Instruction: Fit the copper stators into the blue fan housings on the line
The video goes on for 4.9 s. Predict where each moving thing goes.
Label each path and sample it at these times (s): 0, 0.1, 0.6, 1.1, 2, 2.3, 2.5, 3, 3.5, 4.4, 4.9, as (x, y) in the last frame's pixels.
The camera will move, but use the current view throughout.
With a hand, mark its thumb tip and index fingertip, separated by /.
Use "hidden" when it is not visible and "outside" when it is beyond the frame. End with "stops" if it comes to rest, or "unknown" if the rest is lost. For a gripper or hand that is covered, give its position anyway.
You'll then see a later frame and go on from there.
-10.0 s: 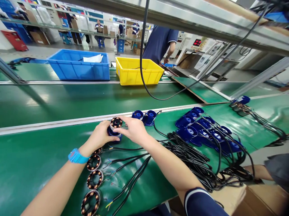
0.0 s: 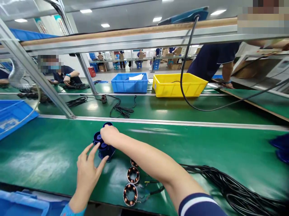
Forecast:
copper stator ring: hidden hidden (137, 147) (157, 125) (159, 135) (175, 128) (184, 124) stops
copper stator ring: (135, 163) (135, 163) (135, 163) (135, 163) (135, 163) (135, 163) (135, 163) (146, 138) (153, 139) (174, 132) (174, 132)
copper stator ring: (133, 175) (133, 175) (133, 175) (133, 175) (133, 175) (133, 175) (133, 175) (133, 175) (133, 175) (134, 173) (143, 145)
blue fan housing: (106, 151) (105, 151) (107, 160) (144, 138) (158, 138) (175, 132) (183, 128) stops
blue fan housing: hidden (115, 140) (115, 140) (115, 140) (115, 140) (115, 140) (121, 143) (142, 147) (150, 143) (173, 136) (173, 136)
blue fan housing: (108, 126) (106, 126) (109, 126) (109, 126) (109, 126) (109, 126) (109, 126) (109, 126) (109, 126) (125, 138) (141, 152)
left hand: (106, 156)/(98, 144) (106, 154)/(103, 146) (108, 165)/(99, 164) (146, 142)/(137, 120) (120, 136)/(117, 123) (116, 138)/(117, 128) (124, 144)/(122, 133) (146, 150)/(139, 125) (134, 142)/(133, 122) (127, 139)/(125, 128) (146, 155)/(137, 128)
right hand: (104, 139)/(103, 135) (105, 137)/(103, 134) (147, 156)/(137, 143) (155, 135)/(154, 122) (157, 141)/(158, 130) (169, 138)/(171, 125) (147, 169)/(142, 145) (148, 145)/(148, 134) (150, 144)/(153, 132) (136, 179)/(133, 173) (147, 151)/(146, 145)

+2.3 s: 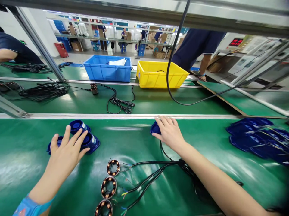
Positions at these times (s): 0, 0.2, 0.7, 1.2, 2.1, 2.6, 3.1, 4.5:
copper stator ring: (156, 126) (166, 120) stops
copper stator ring: (113, 167) (113, 167) (125, 142) (133, 141) (156, 130) stops
copper stator ring: (108, 187) (108, 187) (108, 187) (108, 187) (110, 185) (121, 150) (124, 153) (141, 131)
copper stator ring: (104, 209) (104, 209) (104, 209) (104, 209) (104, 209) (104, 209) (104, 209) (112, 170)
blue fan housing: (157, 128) (164, 124) stops
blue fan housing: (90, 143) (96, 146) (122, 149) (130, 144) (154, 134) stops
blue fan housing: (79, 127) (79, 127) (79, 127) (79, 127) (100, 142) (120, 157) (124, 158) (140, 135)
blue fan housing: (56, 145) (56, 145) (56, 145) (56, 145) (56, 145) (56, 145) (56, 145) (111, 180)
left hand: (87, 144)/(87, 132) (98, 150)/(96, 136) (125, 154)/(117, 126) (111, 146)/(109, 122) (103, 143)/(100, 129) (125, 162)/(115, 129) (127, 165)/(118, 131) (113, 183)/(101, 147)
right hand: (150, 136)/(153, 122) (126, 176)/(121, 149) (126, 152)/(126, 138) (129, 149)/(133, 134) (110, 198)/(108, 188) (124, 161)/(124, 152) (129, 169)/(121, 143) (111, 192)/(113, 165)

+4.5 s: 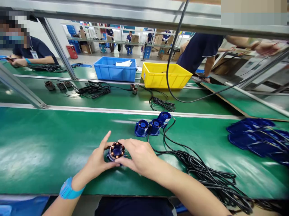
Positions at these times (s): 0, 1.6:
copper stator ring: (117, 151) (134, 133)
blue fan housing: (116, 158) (136, 137)
bundle of black cables: (208, 174) (208, 168)
left hand: (118, 161)/(108, 132) (134, 144)/(134, 120)
right hand: (116, 162)/(119, 145) (228, 192)/(211, 160)

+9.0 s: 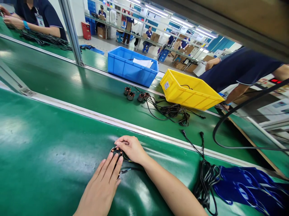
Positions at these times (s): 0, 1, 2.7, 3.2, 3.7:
right hand: (116, 143)/(115, 144) (115, 144)/(114, 145) (113, 144)/(111, 146) (111, 153)/(111, 140) unknown

